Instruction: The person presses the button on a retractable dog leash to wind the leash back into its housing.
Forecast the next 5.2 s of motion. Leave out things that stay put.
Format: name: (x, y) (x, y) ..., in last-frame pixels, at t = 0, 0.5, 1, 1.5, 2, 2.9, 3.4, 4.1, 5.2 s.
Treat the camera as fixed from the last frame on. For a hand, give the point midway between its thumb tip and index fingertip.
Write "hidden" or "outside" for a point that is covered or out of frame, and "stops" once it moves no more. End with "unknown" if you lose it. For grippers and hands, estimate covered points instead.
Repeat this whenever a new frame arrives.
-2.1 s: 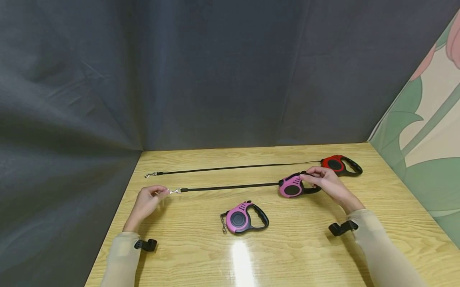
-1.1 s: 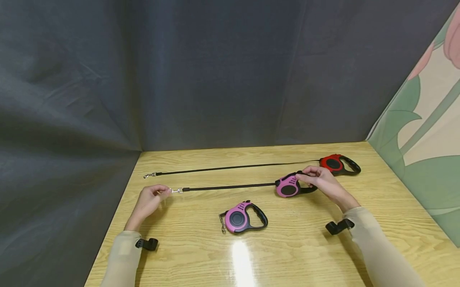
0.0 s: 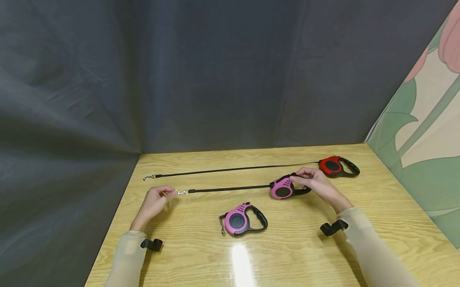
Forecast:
pink retractable dog leash: (286, 188) (284, 188) (283, 188) (282, 188) (280, 188) (276, 189) (273, 188) (270, 188) (267, 190)
left hand: (182, 193) (182, 193) (184, 193) (184, 194) (187, 194) (188, 194) (190, 195) (191, 195) (194, 195)
right hand: (298, 179) (297, 179) (294, 180) (294, 179) (292, 179) (288, 180) (285, 180) (282, 180) (279, 181)

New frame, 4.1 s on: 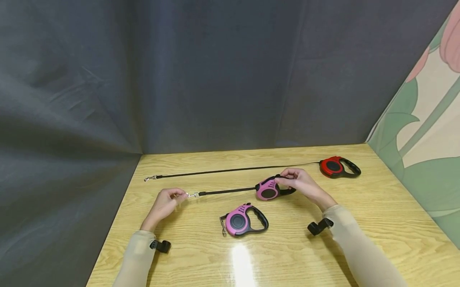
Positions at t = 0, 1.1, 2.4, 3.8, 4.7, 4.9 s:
pink retractable dog leash: (271, 189) (268, 190) (265, 190) (258, 191) (254, 192) (253, 192)
left hand: (192, 195) (195, 195) (197, 196) (201, 196) (206, 195) (207, 195)
right hand: (283, 181) (280, 181) (277, 182) (270, 183) (265, 185) (264, 184)

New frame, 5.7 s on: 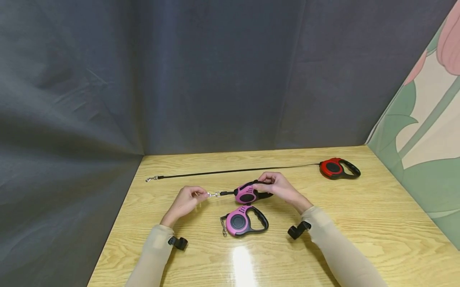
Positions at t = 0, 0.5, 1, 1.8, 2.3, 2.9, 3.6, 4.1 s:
pink retractable dog leash: (249, 194) (246, 193) (245, 192) (238, 188) (235, 190) (235, 197) stops
left hand: (213, 195) (216, 195) (217, 195) (229, 194) (226, 196) (223, 201) (195, 185) (167, 180)
right hand: (261, 186) (257, 186) (257, 183) (251, 177) (248, 178) (247, 188) (272, 175) (310, 165)

